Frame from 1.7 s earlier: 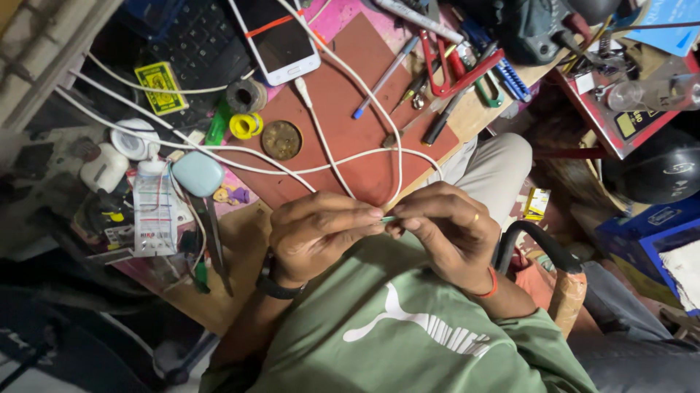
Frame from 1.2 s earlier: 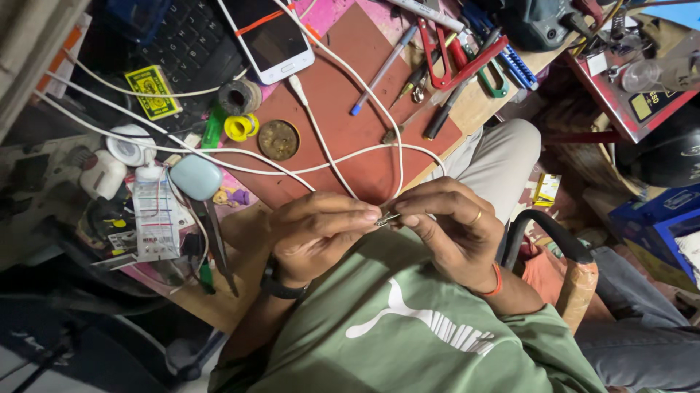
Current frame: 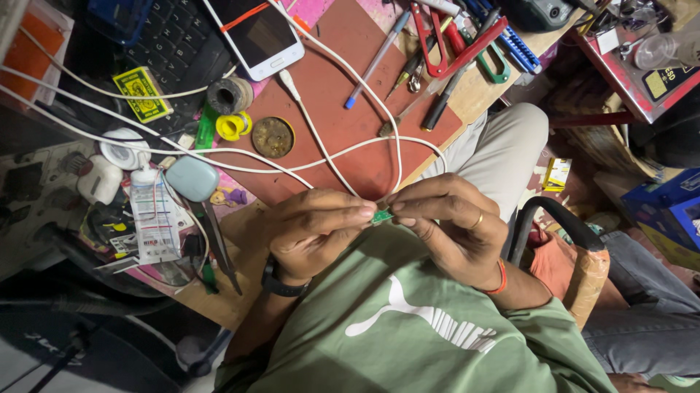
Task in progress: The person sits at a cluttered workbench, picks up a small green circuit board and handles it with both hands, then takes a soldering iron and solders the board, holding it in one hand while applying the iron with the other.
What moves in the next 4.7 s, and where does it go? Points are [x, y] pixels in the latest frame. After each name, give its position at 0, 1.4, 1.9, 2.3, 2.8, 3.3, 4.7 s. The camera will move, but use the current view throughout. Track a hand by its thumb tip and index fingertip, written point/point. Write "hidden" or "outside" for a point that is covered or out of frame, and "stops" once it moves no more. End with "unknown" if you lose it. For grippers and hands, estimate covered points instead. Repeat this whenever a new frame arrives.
small green circuit board: [381, 216] [402, 212] [428, 219] hidden hidden hidden hidden
left hand: [367, 216]/[363, 209] [383, 222]/[375, 213] [414, 229]/[416, 217] [469, 256]/[479, 242] [442, 235]/[451, 218] [430, 212]/[436, 199] [424, 210]/[429, 202]
right hand: [403, 217]/[404, 206] [413, 215]/[443, 169] [456, 194]/[460, 193] [473, 174]/[482, 156] [484, 170]/[485, 167] [422, 118]/[419, 99] [505, 130]/[558, 114]

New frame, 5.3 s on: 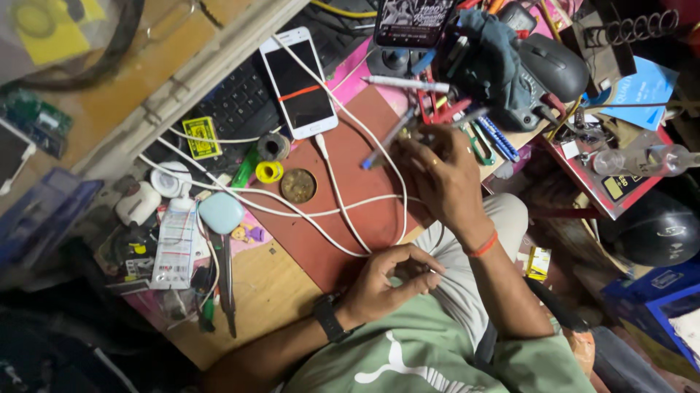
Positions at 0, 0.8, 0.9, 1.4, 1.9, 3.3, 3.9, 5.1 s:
small green circuit board: hidden [383, 217] [376, 207] [375, 203] [393, 220] [401, 235] hidden [376, 229]
ballpoint pen with blue cap: [388, 139] [356, 132] stops
black pen: [464, 119] [421, 140] stops
left hand: [432, 281]/[437, 272] [385, 229]/[390, 205] [379, 220]/[380, 194] [370, 218]/[360, 192] [391, 244]/[380, 209] [399, 241]/[400, 229] [395, 233]/[393, 223] [381, 233]/[373, 229]
right hand: [410, 161]/[404, 135] [412, 206]/[410, 177] [410, 207]/[402, 186] [386, 210]/[377, 197] [403, 217]/[399, 207] [438, 181]/[437, 169] [171, 134]/[152, 124] [435, 239]/[447, 240]

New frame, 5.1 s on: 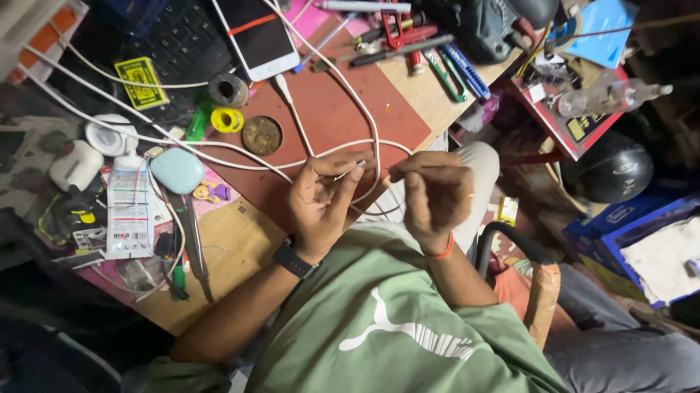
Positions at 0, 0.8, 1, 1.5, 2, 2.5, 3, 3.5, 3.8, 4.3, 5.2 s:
small green circuit board: [350, 170] [352, 175] [353, 177] [352, 176] [351, 172] [350, 173] [352, 169] [351, 171] [353, 171] [356, 172] [366, 181]
left hand: [355, 174]/[348, 171] [354, 179]/[346, 177] [356, 180]/[347, 178] [355, 179]/[347, 175] [352, 175]/[348, 169] [353, 176]/[347, 169] [352, 173]/[348, 167] [352, 175]/[349, 165] [356, 178]/[357, 161] [358, 178]/[361, 160] [371, 188]/[371, 167]
right hand: [411, 173]/[423, 173] [371, 182]/[395, 188] [373, 181]/[396, 192] [371, 186]/[394, 190] [370, 187]/[393, 190] [371, 182]/[395, 189] [377, 174]/[400, 184] [373, 183]/[397, 191] [376, 180]/[399, 189] [384, 178]/[406, 188] [382, 173]/[404, 183]

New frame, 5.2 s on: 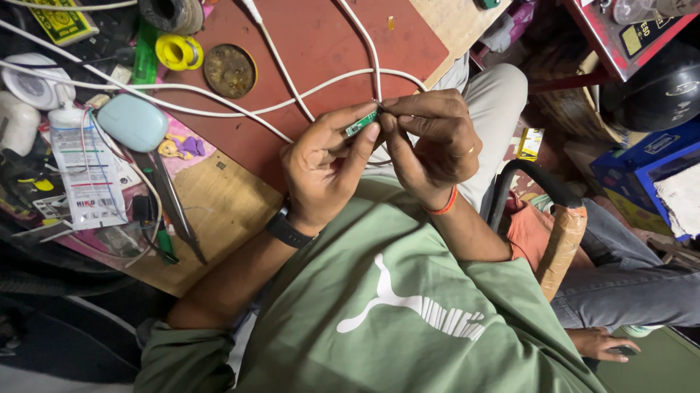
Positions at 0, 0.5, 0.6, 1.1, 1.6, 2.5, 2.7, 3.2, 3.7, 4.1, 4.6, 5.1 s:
small green circuit board: [362, 122] [361, 120] [361, 122] [358, 120] [400, 137] [331, 86] [325, 77] [335, 66] [335, 71] stops
left hand: [370, 130]/[369, 103] [369, 129]/[369, 102] [369, 130]/[369, 102] [366, 129]/[367, 102] [386, 142]/[398, 125] [339, 96]/[332, 82] [327, 86]/[326, 72] [325, 85]/[320, 69] [327, 91]/[319, 72] stops
right hand: [382, 111]/[409, 123] [382, 109]/[408, 120] [382, 111]/[407, 120] [383, 111]/[407, 120] [398, 21]/outside outside outside [454, 159]/[490, 140] [447, 162]/[483, 143] [447, 154]/[481, 142] [450, 157]/[486, 144] [448, 161]/[485, 145]

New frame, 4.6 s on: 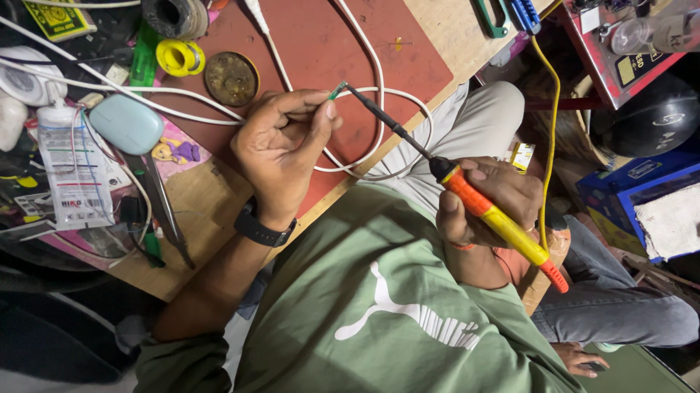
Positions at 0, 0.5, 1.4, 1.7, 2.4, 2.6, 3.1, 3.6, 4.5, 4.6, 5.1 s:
small green circuit board: [337, 91] [336, 92] [338, 93] [342, 101] [352, 123] [355, 129] [347, 129] [345, 130] [339, 128] stops
orange and yellow soldering iron: [465, 192] [464, 194] [471, 187] [446, 129] [460, 95] [525, 180] [490, 220] [486, 226] [477, 225] stops
left hand: [328, 112]/[322, 93] [328, 112]/[322, 93] [330, 112]/[325, 94] [395, 213]/[394, 209] [357, 170]/[352, 157] [344, 141]/[337, 129] [339, 144]/[329, 133] [338, 145]/[327, 134] [333, 143]/[322, 131] stops
right hand: [445, 186]/[480, 176] [443, 189]/[479, 177] [455, 186]/[494, 172] [424, 128]/[451, 111] [452, 97]/[474, 84] [528, 182]/[537, 164] [479, 234]/[516, 214] [473, 225]/[512, 211] [466, 230]/[506, 211] stops

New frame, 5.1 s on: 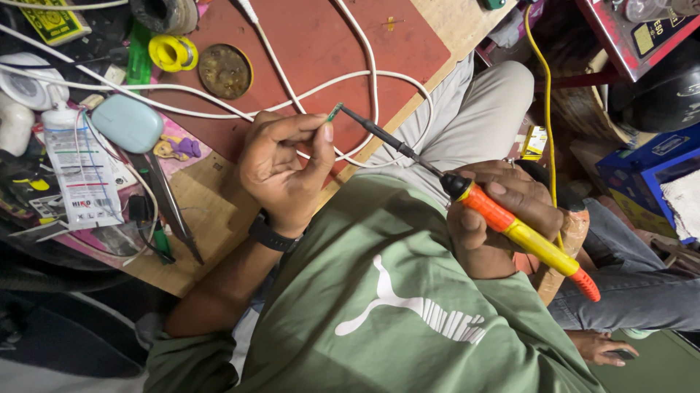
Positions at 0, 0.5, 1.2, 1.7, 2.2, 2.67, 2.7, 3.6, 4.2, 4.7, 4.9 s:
small green circuit board: [334, 112] [333, 110] [345, 104] [340, 102] [342, 100] [341, 102] stops
orange and yellow soldering iron: [481, 205] [489, 202] [529, 93] [543, 98] [487, 185] [482, 185] [483, 186] [482, 190] [478, 195] stops
left hand: [327, 128]/[317, 117] [326, 126]/[314, 115] [335, 125]/[328, 107] [331, 117]/[327, 101] [335, 118]/[328, 103] stops
right hand: [472, 211]/[513, 188] [482, 207]/[520, 187] [537, 94]/[524, 90] [559, 100]/[542, 95] [482, 194]/[513, 170] [476, 192]/[507, 170] [475, 191]/[507, 170] [474, 194]/[507, 173] [473, 195]/[507, 180] [473, 202]/[505, 182] [468, 198]/[503, 178]

